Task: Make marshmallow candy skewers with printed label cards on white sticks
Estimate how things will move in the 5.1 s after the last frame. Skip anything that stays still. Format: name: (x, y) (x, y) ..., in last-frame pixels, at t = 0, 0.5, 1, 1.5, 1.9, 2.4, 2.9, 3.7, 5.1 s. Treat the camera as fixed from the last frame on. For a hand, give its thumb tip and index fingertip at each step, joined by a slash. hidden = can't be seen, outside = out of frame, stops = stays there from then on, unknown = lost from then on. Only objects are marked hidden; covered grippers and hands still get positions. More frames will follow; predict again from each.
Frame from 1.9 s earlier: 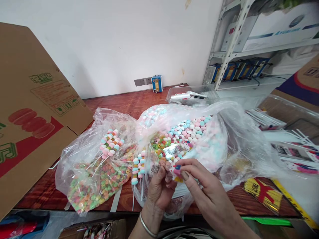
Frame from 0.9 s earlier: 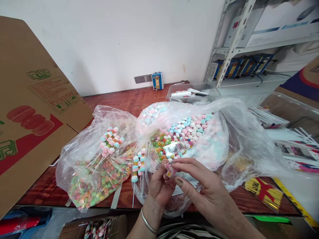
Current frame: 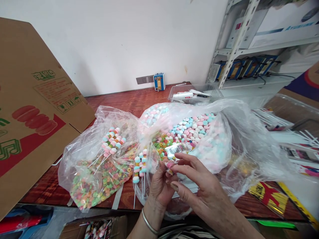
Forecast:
printed clear candy wrapper sleeve: (168, 167) (169, 167) (168, 165) (167, 169) (166, 169) (171, 166) (175, 165) (172, 169) (157, 163)
left hand: (162, 160)/(166, 162) (165, 163)/(166, 160) (167, 163)/(168, 161) (161, 165)/(162, 164) (166, 166)/(164, 163) (172, 162)/(168, 157) (172, 158)/(172, 159) (168, 162)/(168, 163) (156, 158)/(155, 159)
right hand: (176, 181)/(170, 170) (178, 176)/(173, 175) (182, 172)/(177, 172) (178, 177)/(170, 172) (179, 172)/(172, 177) (185, 164)/(186, 176) (188, 163)/(190, 176) (177, 181)/(174, 169) (171, 159)/(171, 169)

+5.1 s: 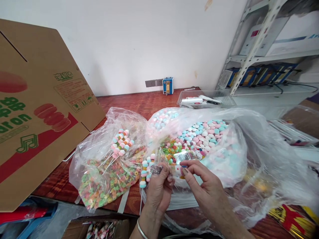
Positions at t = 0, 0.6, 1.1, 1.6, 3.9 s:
printed clear candy wrapper sleeve: (168, 171) (164, 168) (161, 168) (126, 176) (164, 164)
marshmallow candy skewer: (122, 144) (122, 144) (122, 144) (122, 144) (199, 175)
left hand: (167, 166)/(165, 167) (157, 161)/(160, 165) (154, 164)/(157, 166) (119, 173)/(119, 177) (166, 160)/(162, 159)
right hand: (184, 169)/(184, 179) (175, 177)/(170, 170) (167, 179)/(164, 166) (137, 157)/(134, 160) (238, 199)/(227, 185)

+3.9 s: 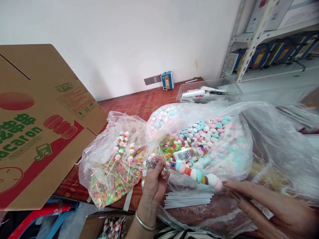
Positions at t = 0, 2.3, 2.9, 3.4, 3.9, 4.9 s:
printed clear candy wrapper sleeve: (159, 165) (175, 167) (173, 165) (172, 163) (171, 160) (177, 153)
marshmallow candy skewer: (195, 175) hidden (209, 177) (210, 176) (209, 179) (192, 171)
left hand: (161, 161)/(159, 159) (167, 161)/(168, 164) (169, 164)/(168, 163) (171, 160)/(169, 159) (172, 157)/(171, 154) (181, 149)/(183, 149)

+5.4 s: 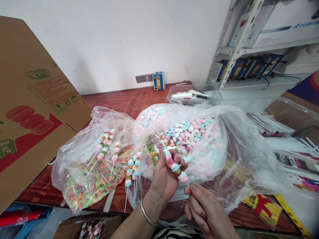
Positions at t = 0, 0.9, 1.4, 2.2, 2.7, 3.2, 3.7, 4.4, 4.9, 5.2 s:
printed clear candy wrapper sleeve: (163, 153) (160, 154) (166, 154) (167, 158) (169, 158) (175, 153) (167, 154) (174, 155) (171, 157) (175, 167)
marshmallow candy skewer: (173, 165) (172, 166) (174, 164) (173, 166) (173, 164) (178, 161) (175, 161) (179, 161) (175, 164) (177, 174)
left hand: (162, 148)/(173, 153) (161, 143)/(164, 142) (171, 149)/(175, 151) (164, 142)/(166, 142) (170, 146)/(173, 148) (182, 159)/(181, 156) (171, 148)/(172, 142) (170, 149)/(174, 148) (165, 148)/(171, 148) (175, 152)/(179, 157)
right hand: (190, 183)/(185, 194) (189, 192)/(186, 185) (190, 189)/(186, 184) (190, 191)/(185, 184) (188, 187)/(184, 180) (191, 182)/(185, 183) (190, 181)/(188, 172) (196, 182)/(194, 170) (188, 191)/(181, 193) (192, 187)/(187, 184)

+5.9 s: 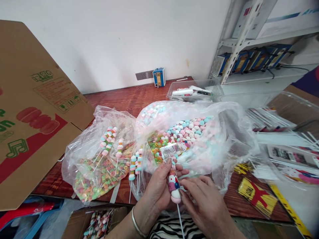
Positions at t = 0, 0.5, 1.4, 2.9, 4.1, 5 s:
printed clear candy wrapper sleeve: (171, 169) (168, 170) (151, 158) (161, 152) (165, 152) (172, 153)
marshmallow candy skewer: (173, 181) (169, 181) (158, 165) (165, 159) (166, 153) (171, 150)
left hand: (172, 159)/(175, 161) (169, 158)/(171, 164) (156, 161)/(158, 159) (164, 148)/(170, 150) (168, 140)/(169, 140) (173, 149)/(178, 150)
right hand: (183, 189)/(178, 185) (180, 187)/(176, 191) (171, 185)/(167, 193) (179, 178)/(175, 177) (180, 174)/(177, 179) (182, 164)/(179, 170)

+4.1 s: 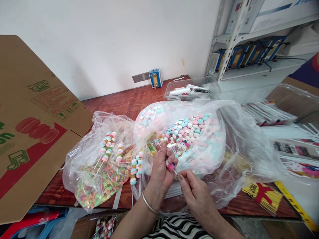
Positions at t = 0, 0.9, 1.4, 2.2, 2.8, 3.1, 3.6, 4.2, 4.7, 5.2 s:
printed clear candy wrapper sleeve: (163, 155) (171, 155) (172, 154) (163, 159) (166, 158) (170, 155) (174, 157) (174, 155) (171, 156) (172, 157)
marshmallow candy skewer: (164, 156) (169, 153) (170, 153) (161, 156) (165, 155) (168, 154) (172, 157) stops
left hand: (165, 142)/(167, 143) (171, 151)/(177, 151) (174, 161)/(177, 159) (158, 146)/(160, 141) (175, 152)/(175, 151) (178, 162)/(180, 161) (179, 165)/(184, 165) (179, 163)/(179, 162) (177, 163)/(182, 162) (181, 166)/(182, 164)
right hand: (180, 176)/(178, 182) (181, 167)/(179, 173) (180, 166)/(178, 171) (177, 171)/(177, 178) (179, 178)/(177, 183) unknown

